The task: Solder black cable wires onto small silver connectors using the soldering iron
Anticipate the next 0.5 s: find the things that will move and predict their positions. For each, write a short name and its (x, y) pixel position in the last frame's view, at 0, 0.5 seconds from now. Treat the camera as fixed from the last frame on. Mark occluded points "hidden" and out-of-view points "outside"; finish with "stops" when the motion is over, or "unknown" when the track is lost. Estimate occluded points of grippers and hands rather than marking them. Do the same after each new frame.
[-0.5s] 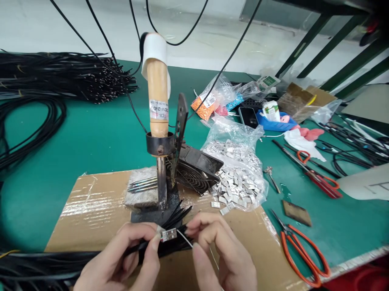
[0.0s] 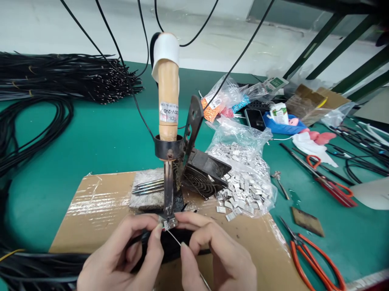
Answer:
thin silver solder wire: (196, 252) (189, 245)

